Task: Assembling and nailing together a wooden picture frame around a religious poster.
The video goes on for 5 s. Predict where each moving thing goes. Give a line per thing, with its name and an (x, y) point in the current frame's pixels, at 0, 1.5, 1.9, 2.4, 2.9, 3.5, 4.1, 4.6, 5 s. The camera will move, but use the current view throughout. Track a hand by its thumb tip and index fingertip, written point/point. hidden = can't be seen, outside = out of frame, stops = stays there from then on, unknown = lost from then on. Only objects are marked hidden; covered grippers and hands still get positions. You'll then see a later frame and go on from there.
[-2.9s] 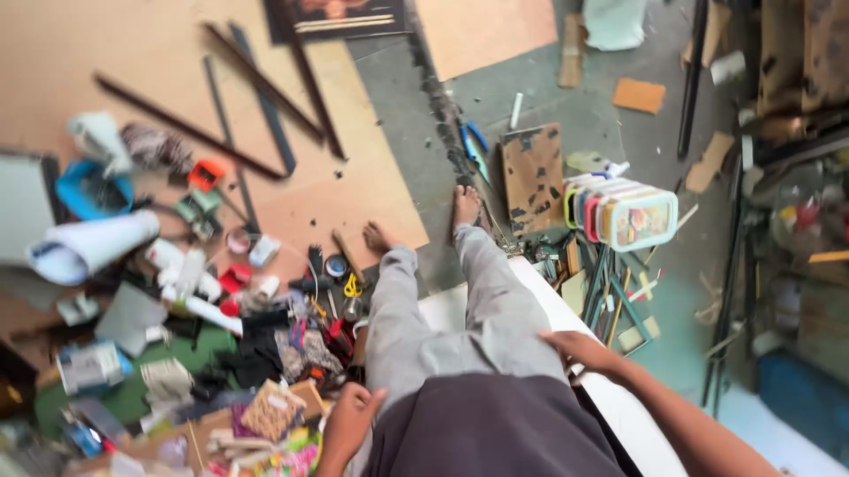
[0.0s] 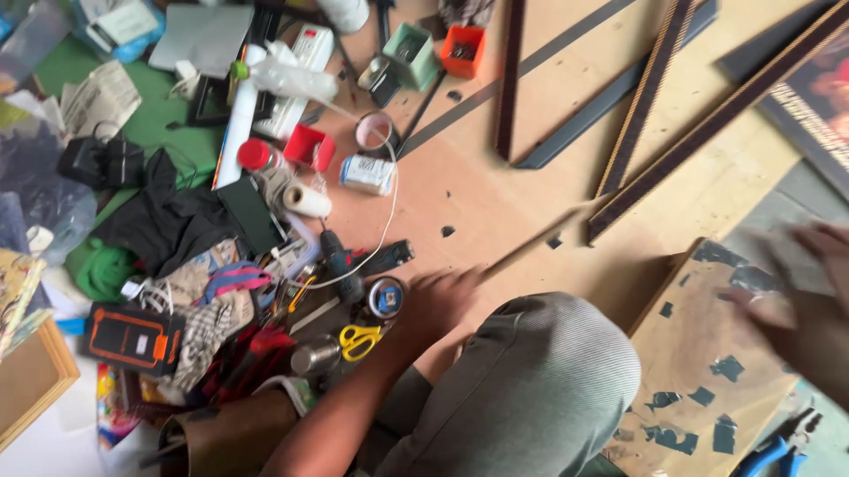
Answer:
wooden block with black tape patches: (703, 364) (703, 364) (694, 424) (710, 436) (733, 428) (723, 393) (723, 393) (710, 382) (663, 424)
hammer with wooden handle: (511, 256) outside stops
left hand: (478, 296)/(481, 270) (637, 204)/(678, 188) (696, 379)/(787, 390) (545, 266)/(565, 216) (549, 262)/(542, 175) (567, 251)/(560, 168) (557, 252)/(550, 178) stops
right hand: (720, 291)/(731, 212) outside outside (794, 439)/outside (706, 365)/(741, 330) (797, 317)/(818, 286) (794, 348)/(829, 326) (755, 348)/(800, 324) (727, 390)/(754, 366)

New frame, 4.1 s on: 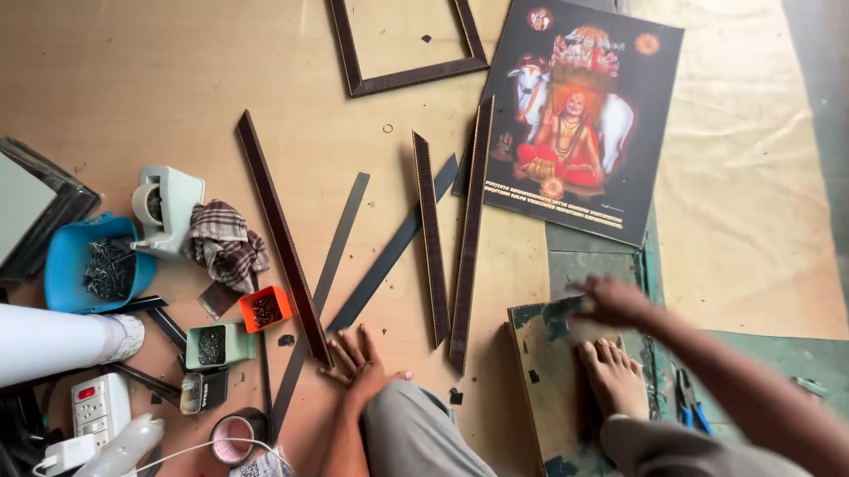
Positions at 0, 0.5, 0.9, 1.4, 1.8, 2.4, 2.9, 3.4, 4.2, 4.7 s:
wooden block with black tape patches: (564, 391) (559, 387) (570, 438) (555, 423) stops
long dark brown frame strip: (472, 232) (472, 232) (472, 232) (472, 232) (489, 202) (631, 262) (574, 340) (560, 366) (606, 354) (605, 393)
short dark brown frame strip: (431, 238) (431, 238) (431, 238) (431, 238) (431, 238) (431, 238) (420, 253) (459, 194) (569, 185) (470, 292)
left hand: (412, 371)/(359, 324) (407, 367)/(356, 321) (407, 367)/(359, 320) (419, 309)/(389, 311) (481, 311)/(452, 294) (564, 403)/(538, 395) (431, 297)/(396, 278) (458, 254)/(443, 254) (522, 225)/(517, 210) (463, 320)/(447, 299)
right hand: (571, 311)/(571, 280) (561, 323)/(562, 287) (578, 358)/(573, 327) (573, 371)/(565, 340) (574, 368)/(569, 337) (583, 187)/(580, 182) (552, 312)/(549, 322) (533, 322)/(534, 325) (573, 334)/(568, 306) (541, 268)/(538, 268)

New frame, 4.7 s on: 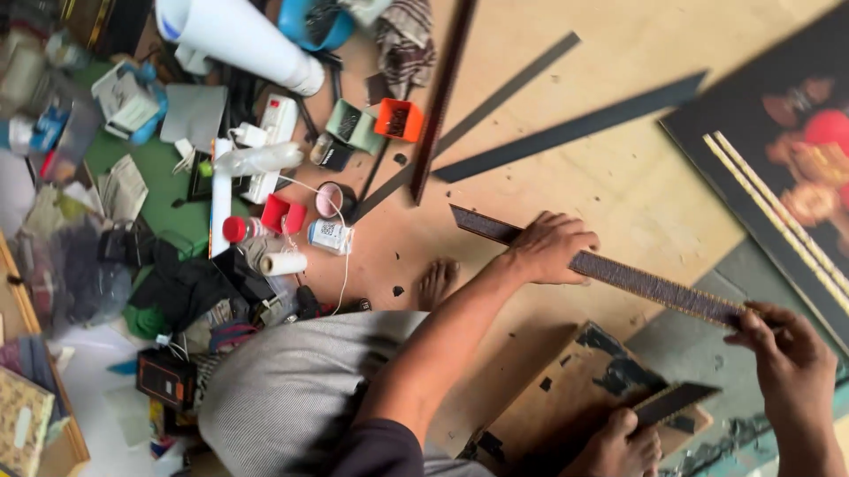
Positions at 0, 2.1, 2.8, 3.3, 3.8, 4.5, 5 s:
short dark brown frame strip: (604, 269) (601, 323) stops
brown frame strip with black back: (570, 129) (570, 129) (570, 129) (570, 129) (567, 192) (643, 246) (624, 337)
blue tub of nails: (316, 20) (334, 17) outside hidden hidden hidden hidden
left hand: (586, 283)/(591, 250) (367, 113)/(359, 103) (705, 360)/(731, 334) (410, 202)/(401, 187) (547, 239)/(546, 196) (606, 226)/(682, 242) (693, 429)/(736, 372)

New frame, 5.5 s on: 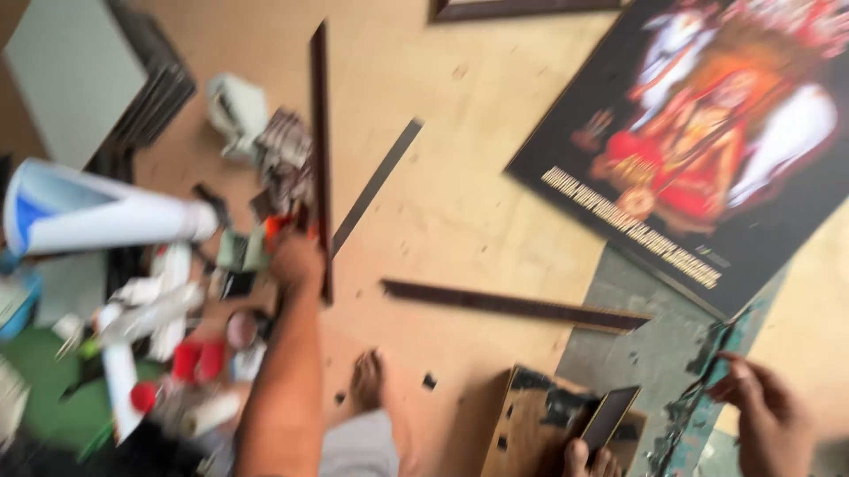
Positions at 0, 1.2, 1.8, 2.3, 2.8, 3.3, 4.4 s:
long dark brown frame strip: (604, 421) (604, 421) (604, 421) (604, 421) (575, 471) (557, 440) (557, 440)
brown frame strip with black back: hidden (634, 358) (614, 317) (477, 300) (542, 323) (510, 302) (492, 299)
small orange cup of nails: (285, 231) (720, 352) (758, 394) (782, 448) stops
left hand: (320, 239)/(297, 241) (703, 381)/(691, 386) (661, 346)/(674, 336) (514, 296)/(539, 286) (604, 366)/(568, 335) (581, 373)/(557, 347) (576, 392)/(578, 376)
right hand: (741, 366)/(726, 359) (702, 401)/(845, 397) (724, 388)/(811, 397) (665, 426)/(687, 413) (591, 405)/(599, 402) (603, 384)/(602, 378) (613, 377)/(600, 370)

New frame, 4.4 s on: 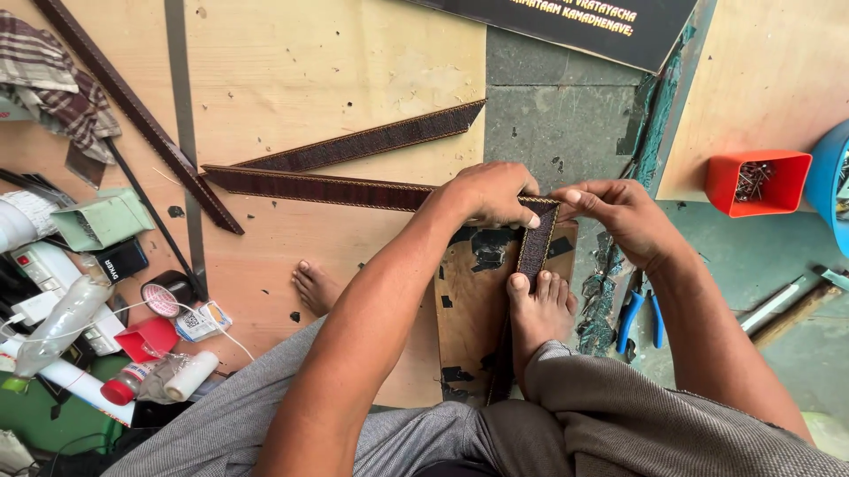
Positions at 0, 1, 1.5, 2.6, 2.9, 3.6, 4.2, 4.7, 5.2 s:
small metal nail: (553, 197) (553, 201) hidden hidden hidden (556, 206) (557, 208) (566, 181) (557, 201)
left hand: (533, 228)/(533, 208) (571, 248)/(507, 219) (565, 222)/(514, 214) (573, 225)/(518, 215) (573, 224)/(516, 215) (569, 232)/(520, 218) (568, 231)/(521, 218) (571, 229)/(523, 223) (573, 226)/(526, 224)
right hand: (567, 197)/(554, 192) (559, 201)/(554, 204) (581, 194)/(575, 202) (623, 268)/(626, 254) (520, 298)/(518, 278) (563, 210)/(557, 205) (568, 209)/(561, 203) (578, 174)/(569, 172) (555, 190)/(555, 193)

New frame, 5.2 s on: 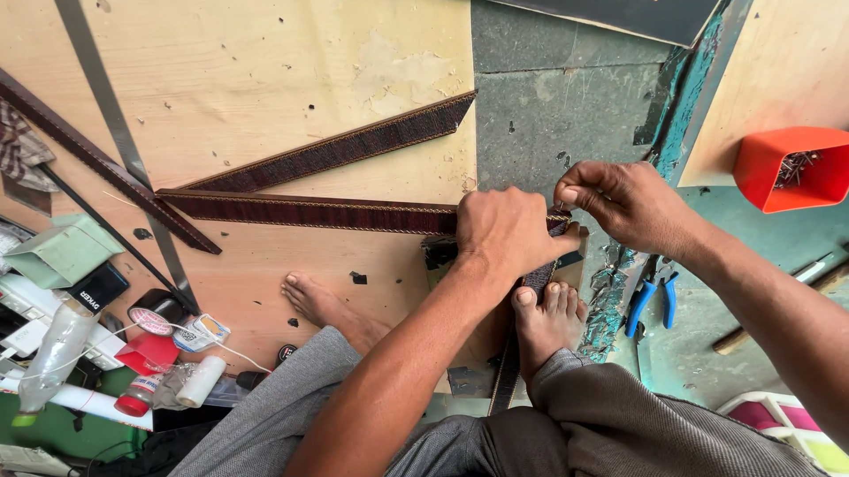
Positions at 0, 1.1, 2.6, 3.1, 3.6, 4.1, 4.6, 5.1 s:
brown frame strip with black back: (365, 215) (372, 209) (368, 209) (369, 227) (367, 222) (364, 236) (360, 205) (363, 212)
hammer with wooden handle: (803, 298) (803, 298) hidden hidden hidden (687, 184) (665, 175) (683, 235)
left hand: (582, 237)/(528, 230) (587, 236)/(526, 237) (582, 227)/(536, 231) (581, 243)/(536, 244) (584, 233)/(538, 234) (577, 236)/(536, 233) (576, 234)/(532, 232) (536, 242)/(530, 213)
right hand: (561, 197)/(561, 196) (649, 334)/(689, 330) unknown

